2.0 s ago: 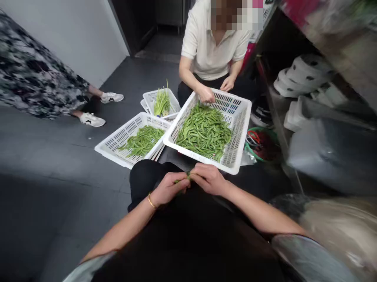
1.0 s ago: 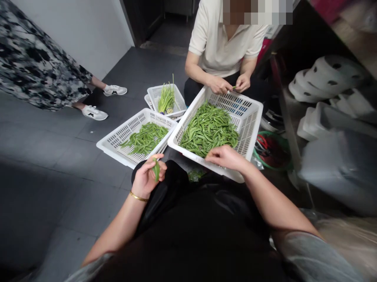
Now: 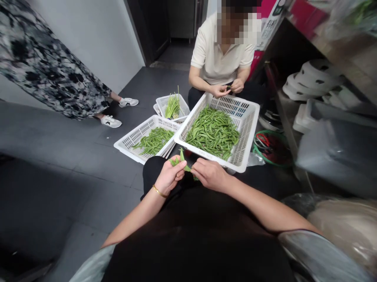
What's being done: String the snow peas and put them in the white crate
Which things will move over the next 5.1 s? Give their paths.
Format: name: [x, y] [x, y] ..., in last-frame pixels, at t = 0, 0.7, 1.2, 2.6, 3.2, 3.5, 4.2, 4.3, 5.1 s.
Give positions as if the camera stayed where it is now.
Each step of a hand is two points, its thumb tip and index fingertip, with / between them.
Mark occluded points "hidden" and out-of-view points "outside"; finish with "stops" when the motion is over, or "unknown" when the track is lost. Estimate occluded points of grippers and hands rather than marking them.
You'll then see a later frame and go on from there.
green snow pea pod: [185, 163] [185, 171] [190, 167] hidden hidden hidden hidden hidden hidden
green snow pea pod: hidden hidden hidden hidden [188, 163] [185, 168] [178, 168] [180, 174] [181, 158]
bunch of snow peas: hidden hidden hidden [164, 147] [171, 159] [168, 162] [167, 158] [170, 164] [174, 156]
left hand: [186, 161]/[180, 163] [185, 173]/[184, 173] [199, 171]/[198, 173] [176, 147]/[176, 151] [188, 155]/[188, 157] [185, 158]/[185, 160] [182, 165]/[185, 164] [184, 166]/[188, 166] [180, 146]/[180, 151]
right hand: [192, 172]/[196, 174] [205, 161]/[203, 155] [200, 161]/[202, 173] [213, 137]/[215, 136] [198, 166]/[199, 168] [194, 172]/[196, 174] [206, 159]/[203, 149] [196, 168]/[192, 159] [210, 166]/[212, 173]

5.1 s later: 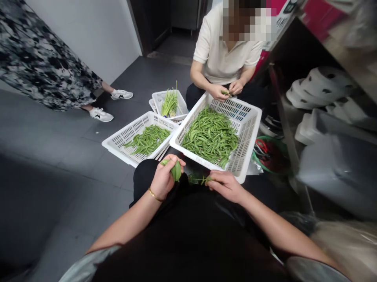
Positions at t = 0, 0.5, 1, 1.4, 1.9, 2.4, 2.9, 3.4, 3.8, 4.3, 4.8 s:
bunch of snow peas: [169, 167] [167, 165] [168, 167] [173, 175] [183, 167] [169, 165] [170, 174] [178, 184] [168, 166] [163, 173] [183, 174]
green snow pea pod: hidden hidden hidden hidden hidden hidden [183, 168] [191, 184] [182, 166] [185, 171] [193, 180]
left hand: [177, 156]/[177, 160] [179, 161]/[176, 163] [182, 169]/[176, 161] [185, 178]/[183, 158] [193, 174]/[194, 164] [178, 157]/[179, 157] [184, 169]/[185, 168] [193, 181]/[193, 186] [182, 165]/[183, 166] [179, 175]/[178, 169] [197, 173]/[191, 175]
right hand: [210, 181]/[212, 189] [208, 147]/[210, 148] [193, 164]/[195, 167] [181, 176]/[181, 165] [209, 148]/[209, 148] [217, 143]/[218, 146] [189, 183]/[191, 185] [201, 168]/[202, 172] [219, 157]/[220, 163] [193, 181]/[196, 185] [202, 169]/[199, 175]

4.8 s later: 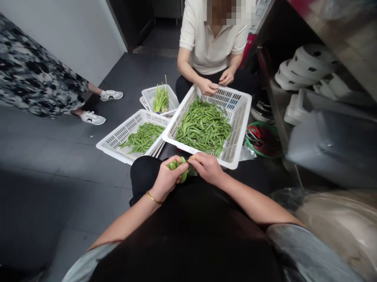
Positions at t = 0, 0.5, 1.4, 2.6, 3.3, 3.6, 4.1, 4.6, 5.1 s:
bunch of snow peas: [174, 166] [151, 157] [164, 169] [175, 183] [154, 162] [168, 167] [166, 177] [166, 180] [163, 168]
green snow pea pod: hidden hidden [176, 171] [179, 180] hidden hidden hidden hidden hidden
green snow pea pod: hidden hidden hidden hidden hidden hidden [181, 177] [177, 184] [175, 170]
left hand: [187, 163]/[182, 166] [154, 150]/[154, 146] [180, 165]/[177, 166] [178, 183]/[176, 180] [160, 155]/[160, 152] [177, 158]/[181, 157] [180, 175]/[180, 174] [178, 180]/[180, 181] [172, 165]/[173, 162]
right hand: [191, 159]/[190, 165] [211, 151]/[212, 152] [183, 164]/[182, 163] [184, 173]/[188, 176] [206, 138]/[207, 136] [199, 147]/[201, 149] [186, 189]/[189, 187] [189, 174]/[186, 171] [192, 167]/[188, 172]

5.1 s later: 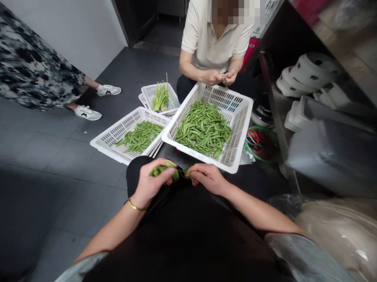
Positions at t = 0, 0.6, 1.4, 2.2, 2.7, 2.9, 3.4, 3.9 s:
bunch of snow peas: [163, 171] [147, 161] [159, 177] [166, 181] [166, 174] [140, 160] hidden hidden
green snow pea pod: hidden hidden [173, 172] [174, 187] [179, 179] [151, 156] hidden hidden
left hand: [173, 168]/[173, 165] [154, 154]/[154, 153] [171, 167]/[172, 170] [178, 181]/[178, 183] [178, 176]/[177, 174] [147, 149]/[146, 153] [115, 131]/[111, 129] [177, 157]/[180, 156]
right hand: [193, 171]/[189, 175] [205, 144]/[207, 144] [184, 185]/[187, 185] [189, 182]/[184, 170] [192, 174]/[191, 180] [203, 176]/[199, 176] [205, 139]/[209, 137] [210, 131]/[213, 135]

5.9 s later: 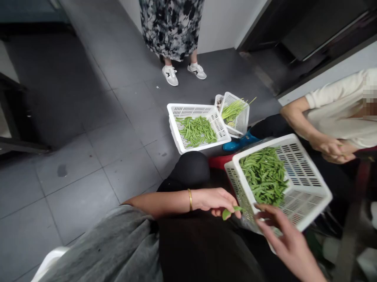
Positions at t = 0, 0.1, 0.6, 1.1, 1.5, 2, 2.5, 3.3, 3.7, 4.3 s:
green snow pea pod: [230, 211] [230, 214] [251, 212] [274, 209] [298, 206] [256, 182] [222, 164] [231, 169] [267, 195] hidden
green snow pea pod: hidden hidden hidden hidden hidden hidden hidden [243, 175] [276, 208] [280, 238]
left hand: [234, 213]/[239, 218] [234, 214]/[238, 217] [257, 248]/[249, 241] [292, 253]/[272, 260] [308, 198]/[301, 200] [255, 198]/[249, 205] [233, 165]/[234, 173] [246, 174]/[244, 180] [289, 210]/[276, 210] [292, 243]/[280, 247]
right hand: [261, 224]/[259, 211] [247, 222]/[245, 202] [257, 242]/[256, 242] [310, 269]/[302, 271] [283, 248]/[276, 236] [265, 173]/[271, 166] [255, 175]/[256, 175] [245, 187]/[244, 195] [281, 230]/[269, 230] [301, 246]/[298, 228]

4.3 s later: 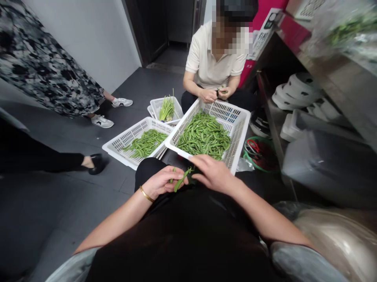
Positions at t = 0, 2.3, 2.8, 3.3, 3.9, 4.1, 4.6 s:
green snow pea pod: hidden [181, 180] [178, 167] [181, 171] hidden hidden hidden
left hand: [185, 177]/[187, 184] [174, 169]/[175, 175] [175, 166]/[176, 166] [181, 165]/[178, 169] [171, 156]/[173, 159] [176, 156]/[179, 157] [179, 172]/[181, 177]

